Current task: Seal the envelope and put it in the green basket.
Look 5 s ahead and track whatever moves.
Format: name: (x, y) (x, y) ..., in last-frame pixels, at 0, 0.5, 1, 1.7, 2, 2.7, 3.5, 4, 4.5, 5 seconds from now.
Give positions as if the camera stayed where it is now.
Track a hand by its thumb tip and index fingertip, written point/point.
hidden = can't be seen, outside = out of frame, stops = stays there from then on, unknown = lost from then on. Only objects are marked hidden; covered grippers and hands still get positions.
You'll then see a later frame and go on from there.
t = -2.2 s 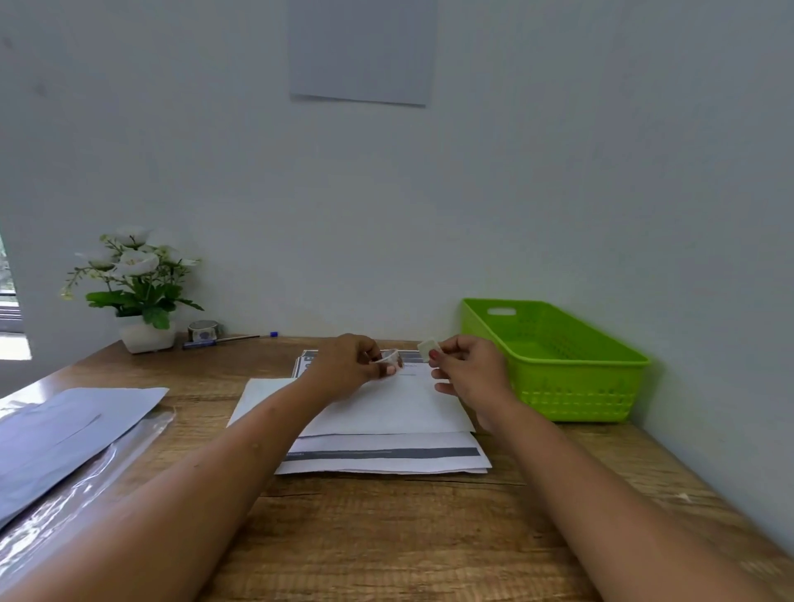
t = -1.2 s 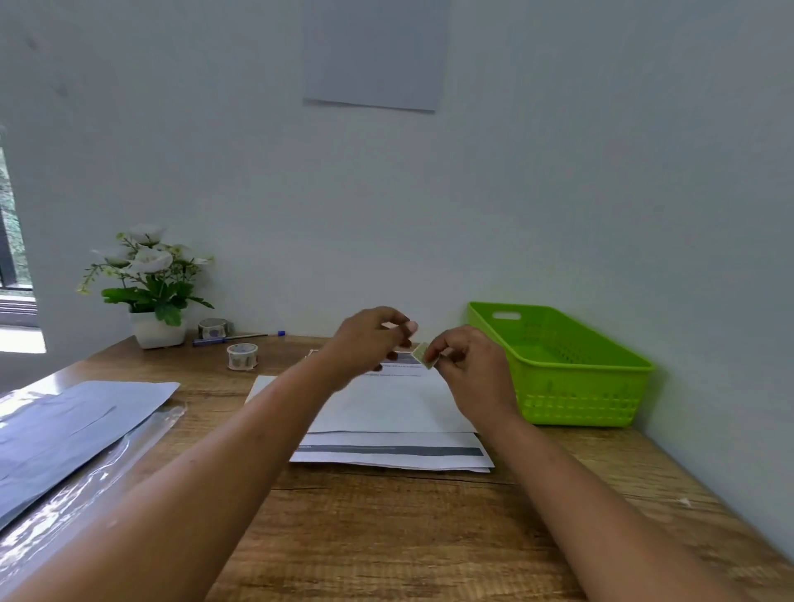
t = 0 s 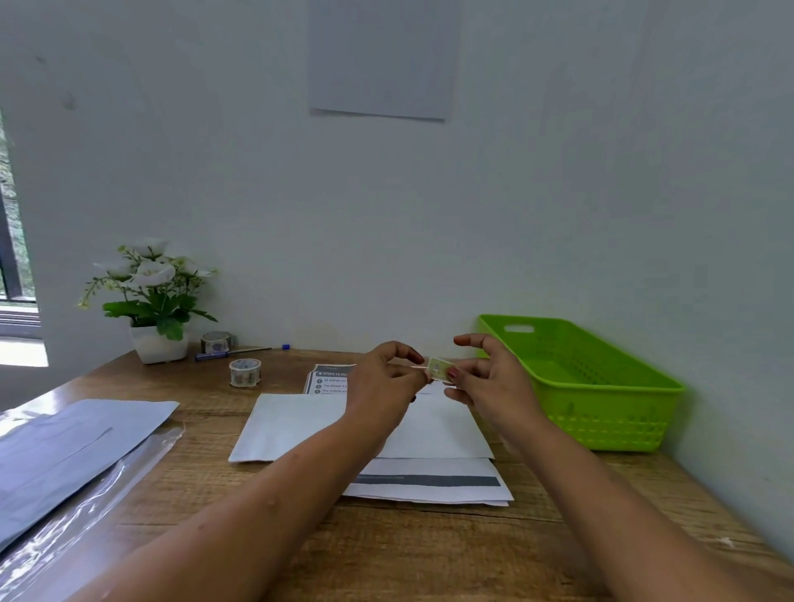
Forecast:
small green stamp: (438, 369) (437, 377) (441, 399) (440, 404) (440, 405) (440, 406) (438, 409) (436, 408) (440, 407) (443, 407)
left hand: (429, 369)/(425, 358) (431, 384)/(427, 371) (431, 424)/(426, 382) (428, 420)/(431, 389) (428, 415)/(431, 396) (424, 412)/(431, 406) (421, 410)/(430, 408) (422, 407)/(436, 399) (422, 408)/(424, 401) (429, 411)/(435, 394)
right hand: (448, 369)/(453, 341) (450, 374)/(467, 342) (451, 395)/(468, 366) (454, 398)/(463, 367) (455, 398)/(463, 369) (459, 401)/(445, 388) (464, 413)/(446, 405) (466, 414)/(434, 400) (467, 415)/(453, 397) (468, 418)/(453, 407)

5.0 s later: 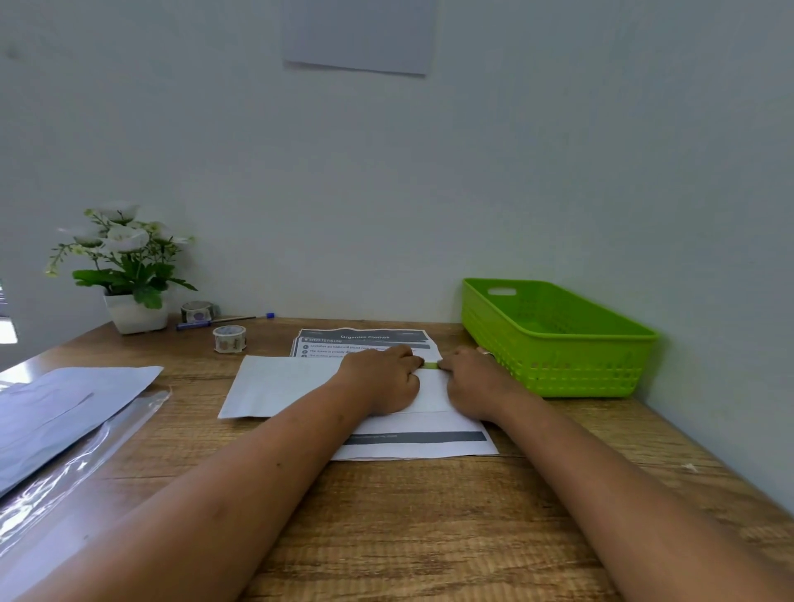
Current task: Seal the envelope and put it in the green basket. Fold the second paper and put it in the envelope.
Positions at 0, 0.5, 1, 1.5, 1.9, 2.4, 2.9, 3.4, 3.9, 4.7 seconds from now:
small green stamp: (431, 365) (428, 364) (428, 364) (403, 218) (399, 167) (451, 255) hidden hidden hidden hidden
white envelope: (340, 385) (340, 385) (354, 388) (379, 310) (450, 232) (565, 259) (610, 282) (608, 305) (600, 326) (600, 312)
left hand: (417, 368)/(422, 353) (404, 374)/(391, 352) (344, 363)/(320, 352) (334, 271)/(343, 283) (383, 237)/(386, 250) (511, 267)/(507, 276) (524, 289)/(519, 295) (556, 302)/(545, 315) (402, 322)/(383, 319) (355, 332)/(344, 327)
right hand: (455, 374)/(440, 365) (457, 369)/(443, 366) (462, 364)/(449, 357) (429, 315)/(433, 320) (504, 244)/(453, 267) (591, 306)/(610, 247) (590, 329)/(581, 290) (620, 328)/(590, 324) (618, 322)/(572, 313) (395, 368)/(401, 344)

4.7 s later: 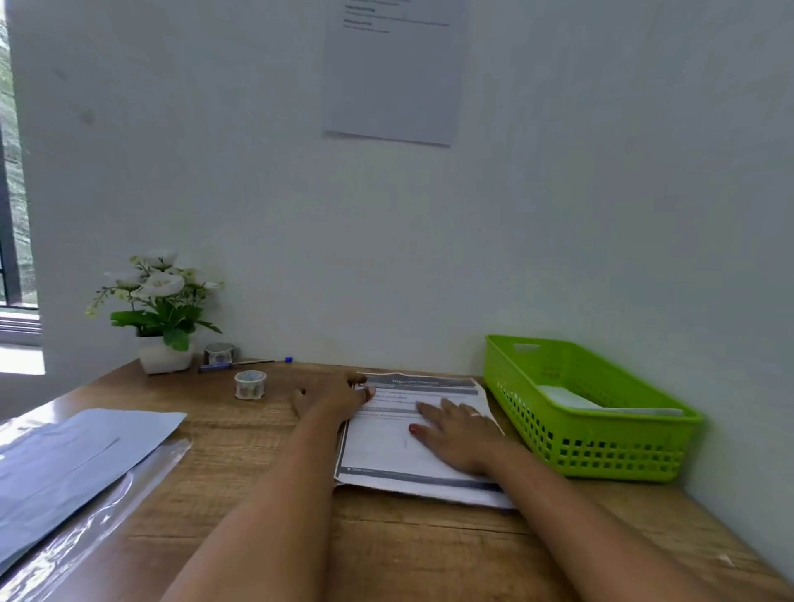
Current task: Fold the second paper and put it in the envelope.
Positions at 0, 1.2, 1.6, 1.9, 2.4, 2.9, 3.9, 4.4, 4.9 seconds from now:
printed sheet with dark bands: (416, 432) (414, 405) (413, 433) (440, 435) (435, 442) (444, 442) (410, 424) (407, 412) (408, 381)
left hand: (372, 383)/(361, 376) (342, 355)/(347, 339) (336, 348)/(347, 331) (371, 361)/(379, 342) (416, 359)/(422, 354) (362, 358)/(368, 359) (339, 361)/(344, 349) (326, 348)/(342, 352) (344, 380)/(350, 351)
right hand: (411, 424)/(417, 398) (423, 402)/(435, 358) (455, 372)/(451, 335) (473, 363)/(466, 358) (451, 368)/(447, 371) (499, 364)/(488, 363) (482, 384)/(475, 358) (486, 385)/(469, 368) (514, 337)/(516, 318)

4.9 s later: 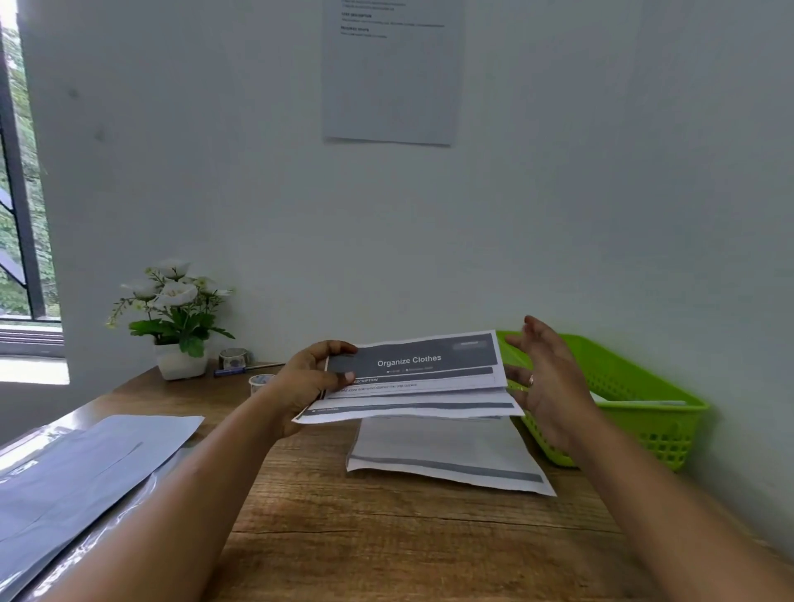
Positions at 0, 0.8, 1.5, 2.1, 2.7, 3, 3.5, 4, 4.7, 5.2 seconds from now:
printed sheet with dark bands: (413, 379) (421, 383) (435, 377) (452, 363) (457, 367) (467, 359) (441, 363) (435, 374) (436, 419) (466, 466)
white envelope: (87, 475) (87, 475) (87, 475) (87, 475) (87, 475) (87, 475) (87, 475) (87, 475) (87, 475) (63, 498)
left hand: (353, 380)/(358, 351) (333, 357)/(356, 368) (408, 344)/(415, 348) (400, 348)/(404, 352) (428, 357)/(434, 357) (417, 353)/(423, 356) (396, 355)/(402, 356) (355, 368)/(356, 376) (331, 369)/(331, 377) (98, 444)/(67, 442)
right hand: (520, 332)/(521, 314) (508, 373)/(489, 366) (461, 364)/(458, 365) (493, 344)/(492, 353) (483, 345)/(477, 352) (526, 333)/(523, 339) (497, 344)/(497, 332) (507, 363)/(500, 371) (411, 421)/(429, 422) (179, 459)/(178, 447)

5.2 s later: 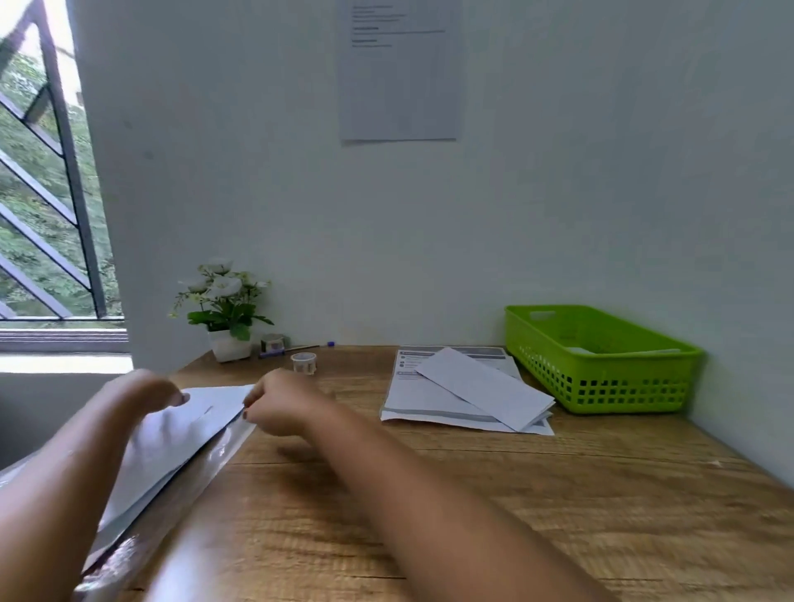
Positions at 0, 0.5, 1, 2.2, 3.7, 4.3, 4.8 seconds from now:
white envelope: (167, 441) (174, 449) (232, 425) (464, 388) (436, 362) (442, 371) (434, 363)
left hand: (177, 410)/(152, 410) (201, 399)/(159, 407) (228, 365)/(203, 367) (434, 375)/(428, 343) (419, 349)/(414, 316) (447, 394)/(438, 379) (453, 391)/(450, 389)
right hand: (249, 413)/(244, 406) (224, 437)/(230, 418) (279, 385)/(281, 370) (481, 373)/(483, 362) (459, 352)/(428, 349) (479, 412)/(472, 403) (462, 390)/(451, 394)

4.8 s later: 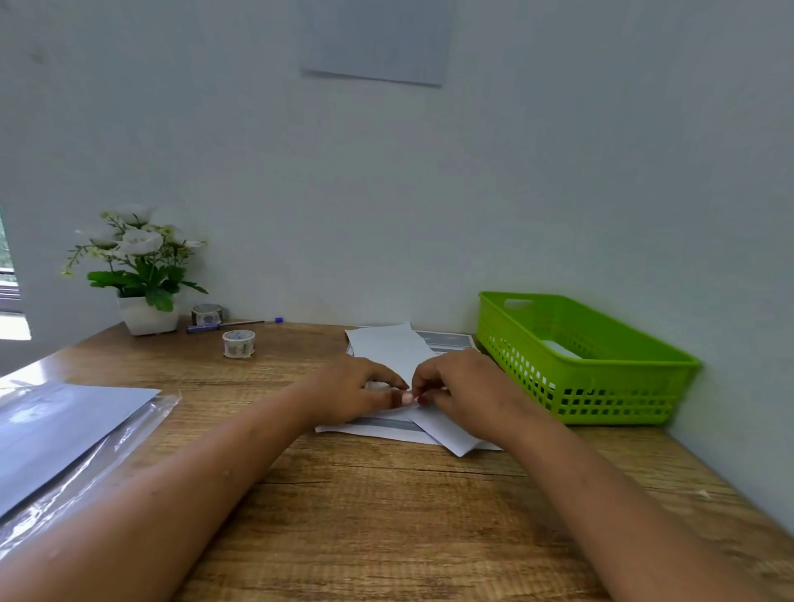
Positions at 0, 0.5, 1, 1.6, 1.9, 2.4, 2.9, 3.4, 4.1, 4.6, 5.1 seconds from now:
printed sheet with dark bands: (447, 428) (447, 428) (404, 413) (452, 383) (456, 302) (479, 371) (532, 372) (525, 391) (540, 391) (530, 386) (477, 398)
white envelope: (392, 356) (396, 360) (391, 346) (384, 335) (382, 327) (387, 347) (399, 357) (400, 353) (400, 350) (402, 351) (398, 346)
left hand: (412, 391)/(410, 386) (383, 364)/(401, 349) (364, 358)/(386, 359) (363, 356)/(390, 344) (364, 351)/(392, 335) (383, 373)/(417, 356) (401, 396)/(400, 388) (399, 371)/(396, 369) (396, 361)/(418, 357) (403, 372)/(427, 366) (415, 375)/(438, 359)
right hand: (423, 390)/(410, 393) (457, 360)/(449, 357) (427, 367)/(442, 398) (458, 370)/(453, 372) (474, 320)/(462, 322) (452, 358)/(468, 321) (495, 378)/(464, 371) (482, 404)/(452, 394) (504, 391)/(458, 385) (488, 386)/(463, 374) (443, 364)/(464, 367)

